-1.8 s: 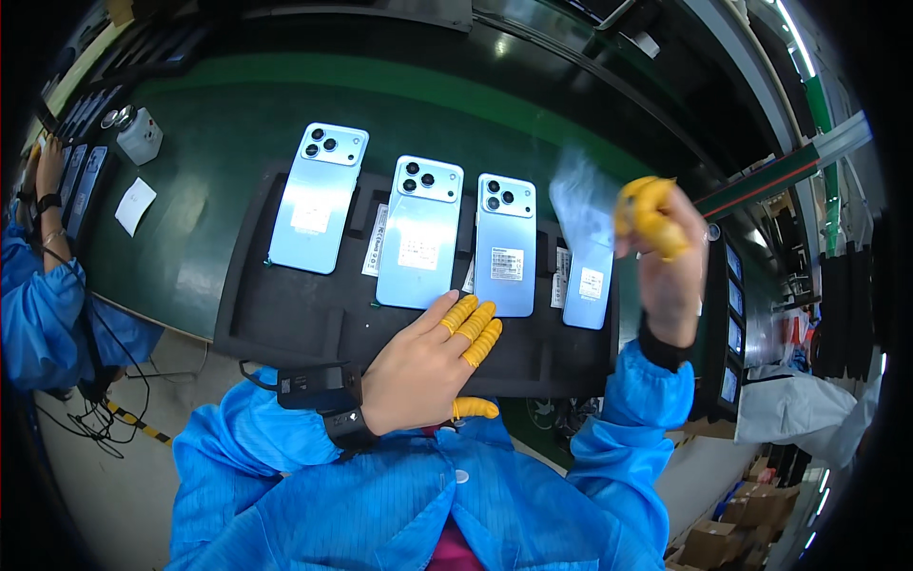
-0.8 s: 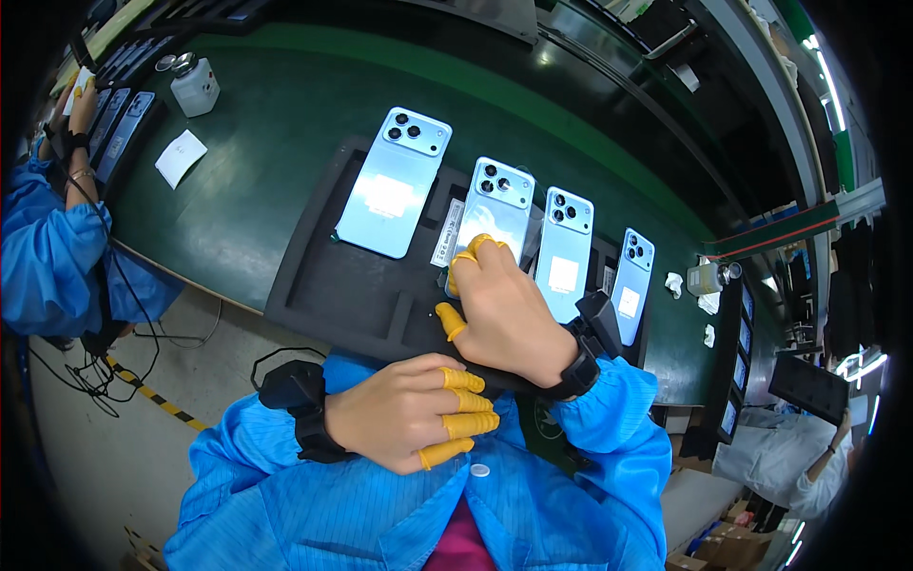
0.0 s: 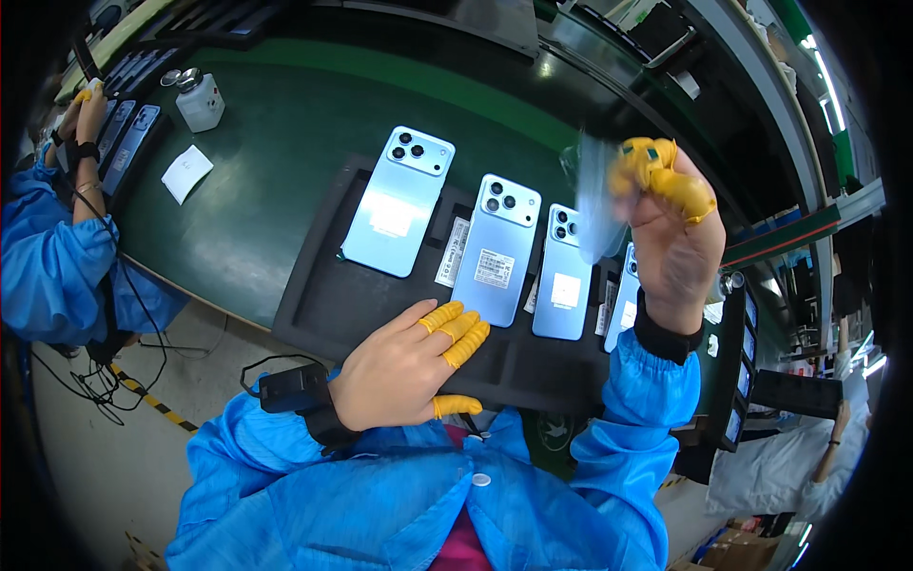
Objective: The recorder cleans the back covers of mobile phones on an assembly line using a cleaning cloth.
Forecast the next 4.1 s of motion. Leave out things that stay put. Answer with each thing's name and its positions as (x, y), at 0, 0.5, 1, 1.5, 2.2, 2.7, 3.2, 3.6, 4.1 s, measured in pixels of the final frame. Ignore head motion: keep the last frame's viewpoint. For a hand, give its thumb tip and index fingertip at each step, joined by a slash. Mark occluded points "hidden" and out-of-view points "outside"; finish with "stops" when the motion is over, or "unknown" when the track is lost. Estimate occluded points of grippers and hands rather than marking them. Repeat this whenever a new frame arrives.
clear plastic protective films: (595, 197) (458, 200) (455, 211) (438, 178) (728, 487) (635, 457) (623, 439) hidden hidden
crumpled white cleaning cloth: (678, 296) (678, 296) (678, 296) (678, 296) (678, 296) (678, 296) (678, 296) (678, 296) (674, 229)
left hand: (471, 407)/(482, 332) (472, 431)/(490, 373) (456, 450)/(475, 406) (417, 352)/(387, 264) (379, 332)/(364, 248) (373, 319)/(359, 251) (366, 317)/(353, 254) (361, 301)/(347, 237) (498, 228)/(505, 164)
right hand: (659, 174)/(640, 154) (369, 238)/(376, 210) (357, 251)/(365, 229) (485, 130)/(461, 138) (743, 509)/(751, 488) (647, 407)/(637, 400) (683, 429)/(666, 424) (682, 324)/(691, 308) (688, 239)/(677, 221)

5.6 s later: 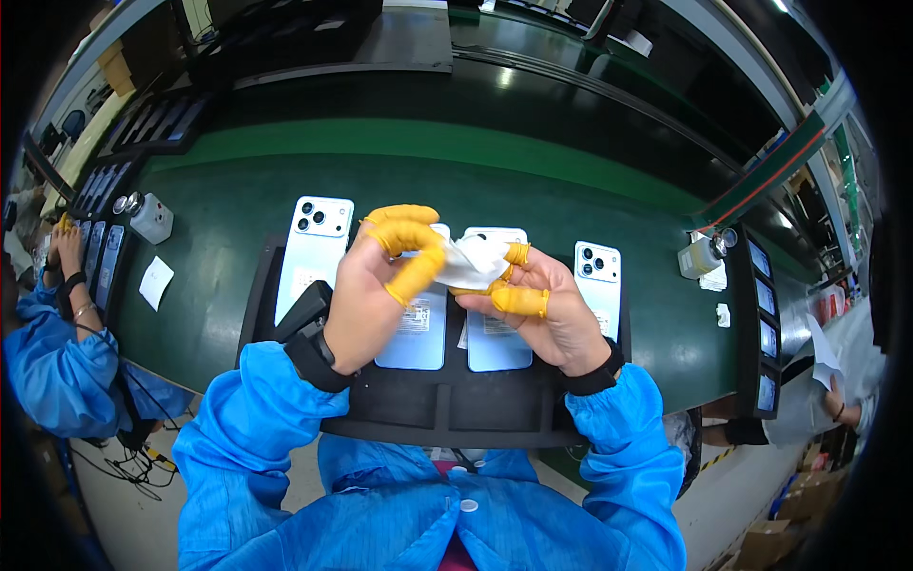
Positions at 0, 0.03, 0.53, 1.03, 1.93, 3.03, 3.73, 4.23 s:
crumpled white cleaning cloth: (471, 263) (464, 261) (440, 269) (477, 273) (470, 263) (473, 281) (475, 269) (467, 270)
left hand: (435, 260)/(437, 237) (423, 240)/(424, 222) (404, 230)/(420, 218) (435, 249)/(445, 235) (454, 289)/(457, 250) (460, 303)/(452, 280) (452, 269)/(452, 260) (446, 293)/(438, 264)
right hand: (500, 282)/(484, 244) (499, 286)/(481, 246) (497, 279)/(471, 262) (490, 266)/(480, 248) (470, 291)/(472, 248) (478, 292)/(475, 263) (479, 287)/(464, 256) (455, 301)/(463, 266)

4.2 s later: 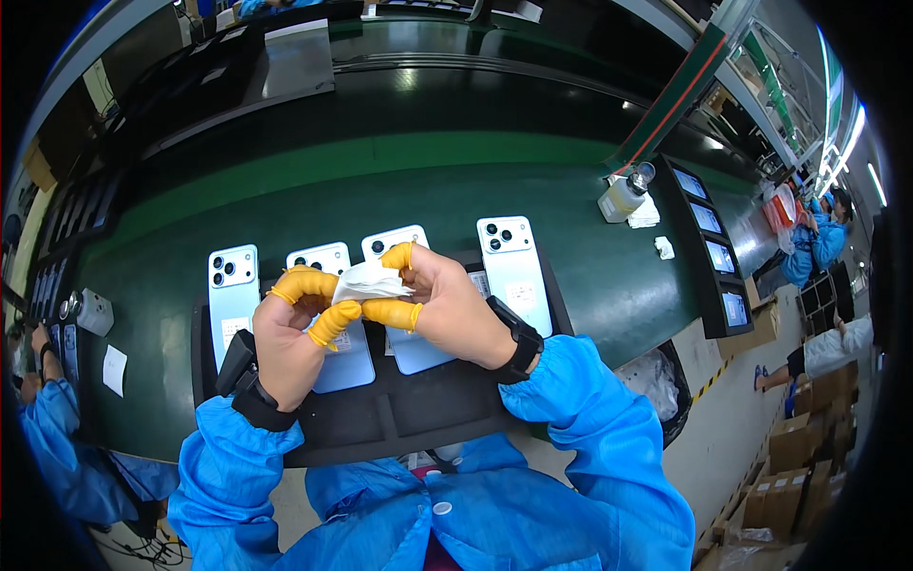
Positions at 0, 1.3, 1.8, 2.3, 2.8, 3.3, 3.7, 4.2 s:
crumpled white cleaning cloth: (369, 283) (645, 190) (488, 254) (497, 258) (505, 260) (511, 261) (501, 256) (503, 260)
left hand: (355, 311)/(341, 285) (467, 372)/(497, 329) (499, 394)/(505, 344) (489, 385)/(503, 345) (484, 378)/(506, 345) (469, 381)/(503, 347) (470, 379)/(505, 346) (477, 374)/(509, 341)
right hand: (366, 316)/(367, 280) (652, 203)/(644, 190) (505, 271)/(497, 257) (515, 276)/(504, 260) (518, 275)/(512, 262) (526, 276)/(515, 258) (521, 272)/(511, 254) (525, 277)/(518, 262)

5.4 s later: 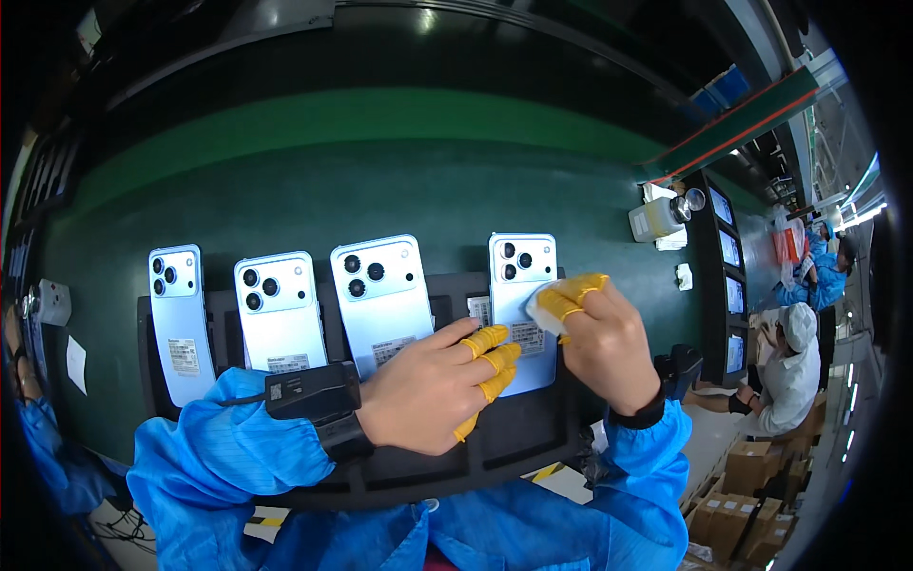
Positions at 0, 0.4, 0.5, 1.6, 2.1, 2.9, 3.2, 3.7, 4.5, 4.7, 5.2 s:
crumpled white cleaning cloth: (545, 307) (544, 258) (557, 292) (404, 286) (393, 282) (388, 290) (411, 312) (402, 305) (392, 310) (419, 274) (427, 328)
left hand: (463, 407)/(500, 375) (464, 406)/(502, 372) (462, 406)/(501, 372) (386, 422)/(411, 380) (362, 412)/(404, 378) (368, 407)/(414, 379) (364, 412)/(407, 379) (359, 416)/(408, 375) (360, 412)/(403, 379) (365, 407)/(414, 376) (359, 409)/(406, 380)
right hand: (570, 326)/(561, 313) (567, 278)/(558, 269) (579, 310)/(573, 299) (434, 302)/(419, 292) (423, 303)/(408, 290) (424, 313)/(420, 306) (435, 330)/(426, 318) (432, 329)/(422, 317) (426, 340)/(409, 325) (448, 290)/(443, 284) (461, 346)/(444, 332)

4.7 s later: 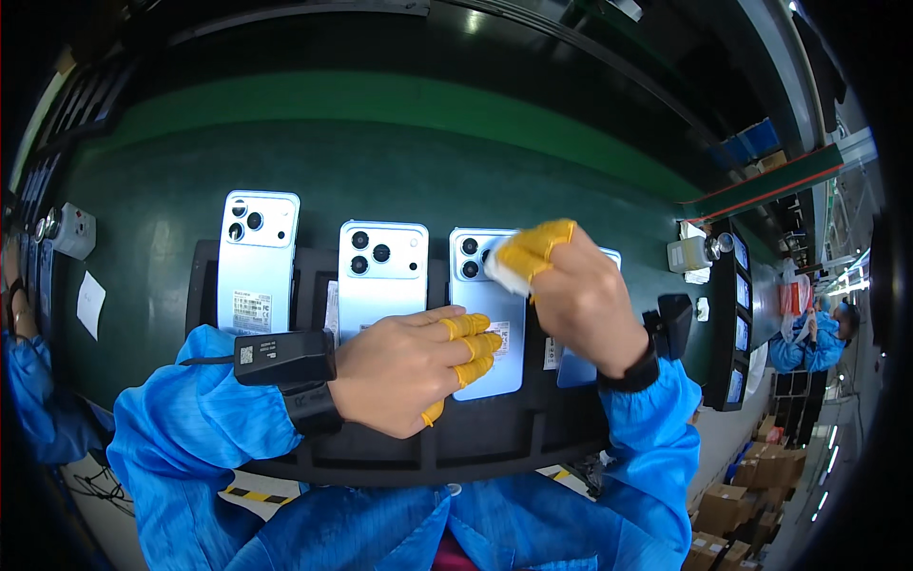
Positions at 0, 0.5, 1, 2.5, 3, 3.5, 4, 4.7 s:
crumpled white cleaning cloth: (506, 267) (506, 317) (354, 246) (413, 230) (399, 280) (485, 330) (363, 253) (348, 257)
left hand: (426, 387)/(480, 361) (420, 388)/(470, 365) (375, 391)/(417, 354) (354, 387)/(416, 356) (356, 387)/(409, 355) (219, 302)/(212, 230) (372, 414)/(395, 353) (349, 418)/(405, 358)
right hand: (529, 286)/(528, 280) (533, 338)/(524, 322) (396, 274)/(378, 261) (450, 253)/(443, 245) (436, 310)/(423, 297) (518, 346)/(513, 339) (402, 258)/(375, 245) (389, 278)/(379, 265)

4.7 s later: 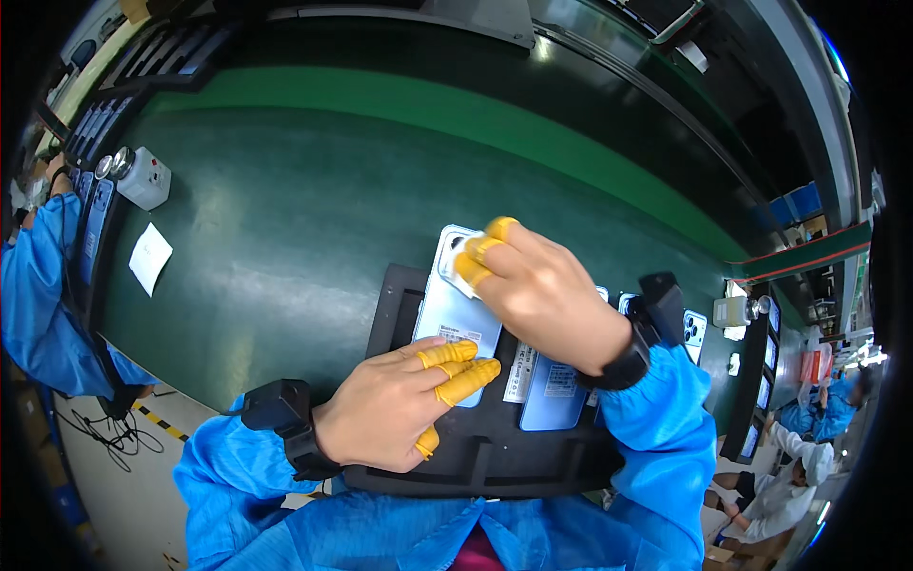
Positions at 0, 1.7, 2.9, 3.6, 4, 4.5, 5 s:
crumpled white cleaning cloth: (458, 267) (479, 228) (711, 294) (698, 351) (717, 371) stops
folded white cloth: hidden hidden hidden hidden hidden (804, 54) (727, 304)
left hand: (426, 418)/(496, 368) (434, 414)/(497, 365) (413, 395)/(473, 362) (398, 369)/(448, 338) (336, 359)/(384, 316) (338, 361)/(385, 320) (325, 347)/(375, 313)
right hand: (493, 293)/(486, 280) (512, 246)/(495, 231) (720, 314)/(719, 309) (688, 355)/(680, 354) (818, 212)/(822, 198) (818, 81)/(807, 64) (741, 306)/(729, 290)

